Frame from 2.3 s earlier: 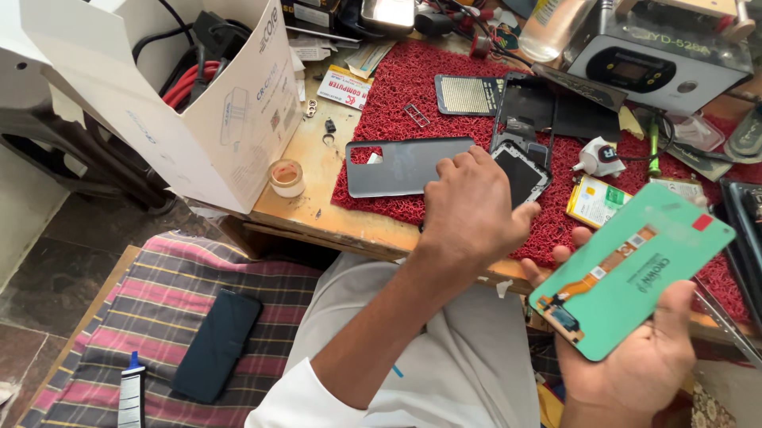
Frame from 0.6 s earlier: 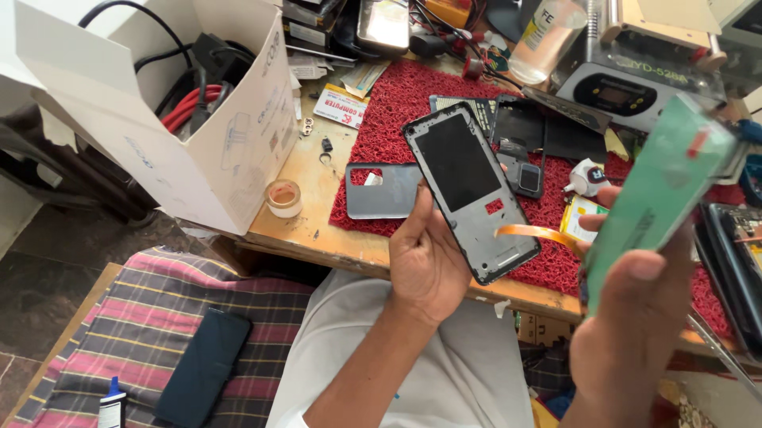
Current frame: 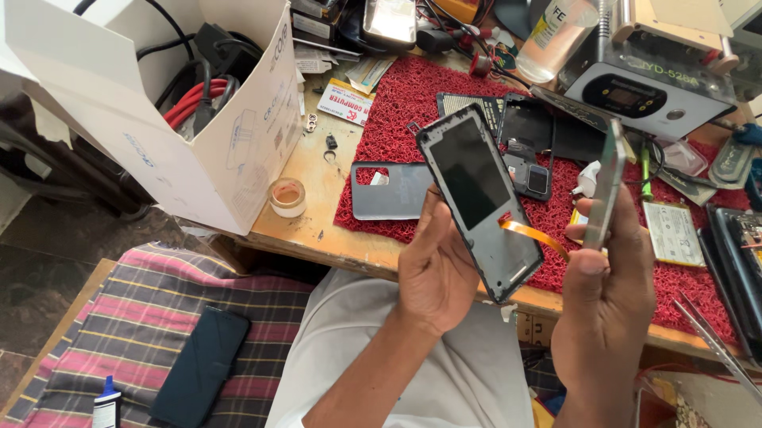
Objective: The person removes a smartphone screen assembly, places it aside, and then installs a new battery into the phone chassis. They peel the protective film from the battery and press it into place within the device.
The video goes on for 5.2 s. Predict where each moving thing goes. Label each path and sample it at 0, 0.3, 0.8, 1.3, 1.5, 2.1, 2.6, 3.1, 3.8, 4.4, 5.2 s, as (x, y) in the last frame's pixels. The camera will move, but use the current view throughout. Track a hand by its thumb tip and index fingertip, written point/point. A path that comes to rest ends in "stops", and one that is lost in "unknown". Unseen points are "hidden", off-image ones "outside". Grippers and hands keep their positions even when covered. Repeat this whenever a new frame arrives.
black phone chassis with circuit board: (480, 202) (497, 210) (526, 200) (518, 215) (517, 213) (526, 200) (551, 189) (531, 200) (553, 182) (579, 185) (585, 193)
replacement LCD screen with green backing: (605, 190) (573, 184) (569, 198) (550, 206) (548, 204) (550, 195) (564, 179) (531, 199) (551, 181) (575, 185) (585, 193)
left hand: (439, 206)/(457, 170) (460, 214)/(471, 175) (516, 230)/(510, 171) (512, 248)/(515, 187) (514, 244)/(514, 192) (529, 234)/(533, 190) (543, 223)/(544, 179) (501, 172)/(533, 171) (557, 162)/(551, 153) (590, 172)/(578, 158) (605, 194)/(593, 169)
right hand: (586, 250)/(612, 187) (547, 238)/(586, 179) (541, 235)/(583, 177) (522, 250)/(566, 192) (522, 246)/(563, 190) (533, 234)/(563, 186) (542, 224)/(572, 182) (581, 217)/(578, 191) (573, 231)/(566, 220) (595, 218)/(602, 218) (620, 167)/(625, 164)

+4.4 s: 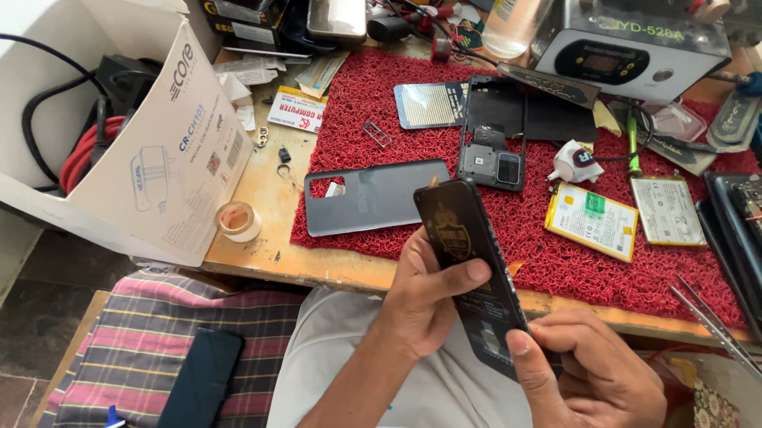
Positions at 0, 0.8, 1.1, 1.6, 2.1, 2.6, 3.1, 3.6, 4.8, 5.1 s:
black phone chassis with circuit board: (479, 278) (471, 316) (461, 330) (428, 385) (460, 343) (505, 375) (455, 357) (385, 346) (450, 314) (448, 325)
replacement LCD screen with green backing: (473, 278) (471, 316) (461, 330) (428, 385) (451, 341) (502, 379) (452, 363) hidden hidden hidden
left hand: (484, 268)/(472, 232) (501, 330)/(488, 265) (485, 347)/(481, 297) (399, 310)/(414, 295) (450, 363)/(456, 270) (446, 335)/(426, 261) (396, 335)/(378, 264) (302, 364)/(346, 223) (434, 311)/(408, 270) (449, 338)/(420, 287)
right hand: (515, 335)/(526, 335) (531, 267)/(544, 255) (525, 286)/(529, 265) (489, 361)/(487, 317) (488, 401)/(510, 387) outside/(595, 418) outside/(560, 358) (486, 363)/(461, 327) (487, 359)/(511, 324) (473, 352)/(491, 336)

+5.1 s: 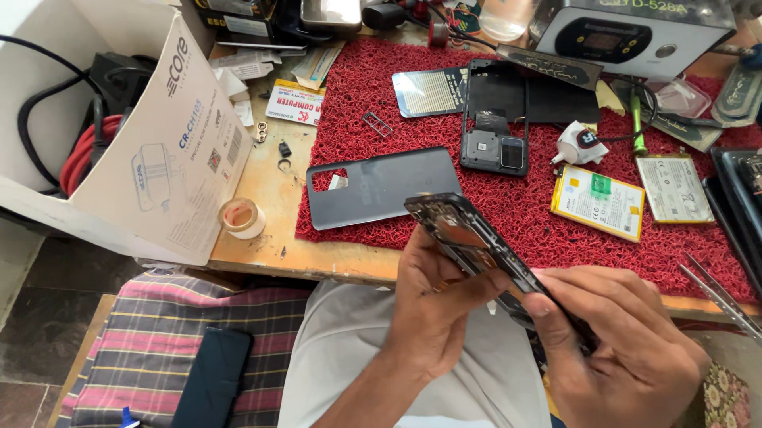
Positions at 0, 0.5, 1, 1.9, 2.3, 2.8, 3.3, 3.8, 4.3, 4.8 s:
black phone chassis with circuit board: (498, 269) (491, 260) (512, 309) (494, 302) (489, 282) (476, 255) (483, 266) (491, 267) stops
left hand: (498, 282)/(464, 235) (523, 298)/(496, 249) (491, 345)/(492, 244) (469, 271)/(476, 248) (465, 268)/(467, 232) (459, 255)/(459, 227) (462, 253)/(456, 215) (464, 260)/(461, 216) (469, 260)/(465, 221) (471, 260)/(465, 219)
right hand: (528, 292)/(546, 275) (523, 260)/(547, 240) (585, 248)/(595, 240) (520, 308)/(581, 266) (470, 312)/(503, 290) (470, 290)/(473, 265) (482, 305)/(504, 273) (482, 314)/(509, 291) (474, 295)/(486, 273) (481, 306)/(497, 280)

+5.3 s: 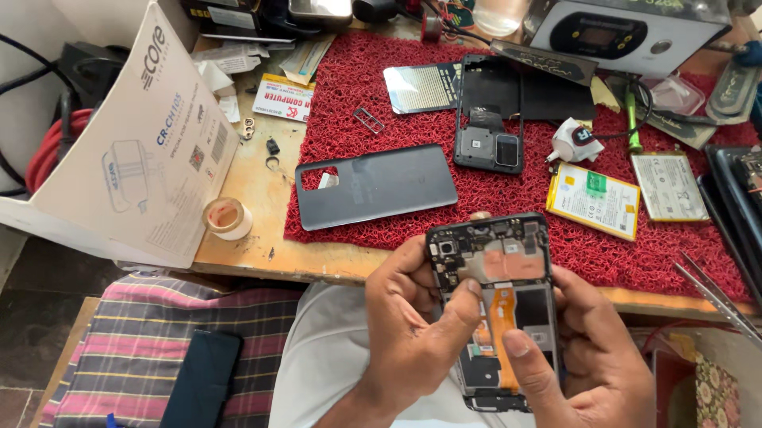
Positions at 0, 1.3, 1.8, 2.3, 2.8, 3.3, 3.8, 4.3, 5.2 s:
black phone chassis with circuit board: (495, 309) (536, 298) (532, 303) (528, 308) (542, 312) (555, 307) (540, 301) (534, 293) (520, 262)
left hand: (477, 285)/(475, 240) (518, 285)/(516, 248) (511, 295)/(518, 264) (506, 301)/(515, 268) (526, 312)/(536, 281) (540, 315)/(535, 227) (523, 300)/(519, 230) (516, 287)/(516, 232) (499, 260)/(502, 239)
right hand: (512, 329)/(545, 268) (525, 351)/(564, 258) (518, 330)/(528, 294) (509, 321)/(515, 300) (523, 322)/(521, 296) (537, 303)/(537, 286) (520, 325)/(527, 283) (510, 325)/(530, 273) (523, 303)/(583, 275)

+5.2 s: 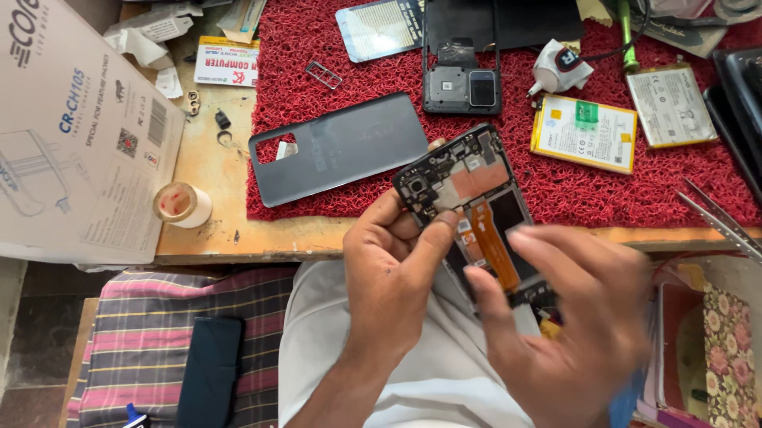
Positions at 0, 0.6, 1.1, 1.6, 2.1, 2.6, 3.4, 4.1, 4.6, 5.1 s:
black phone chassis with circuit board: (474, 218) (444, 201) (421, 198) (425, 204) (448, 241) (449, 242) (454, 253) (447, 240) (464, 245) (466, 266)
left hand: (449, 218)/(453, 194) (418, 217)/(428, 190) (401, 216)/(413, 192) (400, 218)/(412, 193) (420, 220)/(429, 196) (420, 232)/(428, 213) (429, 246)/(436, 228) (419, 227)/(427, 207) (441, 241)/(445, 222) (442, 272)/(446, 256)
right hand: (477, 263)/(534, 225) (449, 248)/(441, 205) (436, 249)/(425, 206) (429, 253)/(420, 212) (457, 287)/(481, 211) (438, 268)/(460, 216) (438, 270)/(440, 243) (446, 300)/(458, 234) (457, 275)/(460, 266) (448, 290)/(451, 274)

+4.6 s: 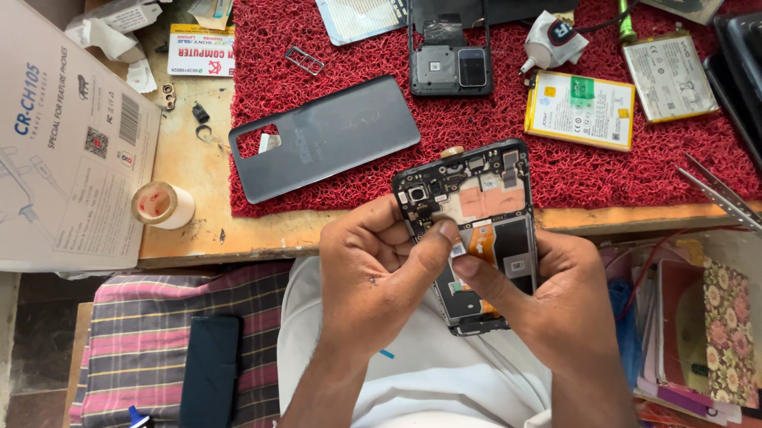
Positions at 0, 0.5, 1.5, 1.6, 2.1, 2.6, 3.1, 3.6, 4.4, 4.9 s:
black phone chassis with circuit board: (470, 234) (474, 256) (492, 268) (495, 271) (497, 259) (493, 248) (483, 243) (491, 238) (478, 230) (480, 234)
left hand: (447, 231)/(450, 211) (449, 264)/(453, 247) (470, 284)/(471, 259) (473, 285)/(473, 263) (476, 274)/(479, 246) (473, 260)/(470, 230) (462, 249)/(462, 220) (458, 245)/(470, 218) (463, 242)/(463, 214) (463, 247)/(465, 227)
right hand: (463, 265)/(467, 256) (456, 281)/(457, 264) (470, 286)/(472, 266) (474, 285)/(475, 265) (481, 273)/(481, 259) (474, 271)/(484, 250) (477, 282)/(484, 254) (478, 256)/(494, 234) (469, 245)/(482, 225) (473, 252)/(484, 240)

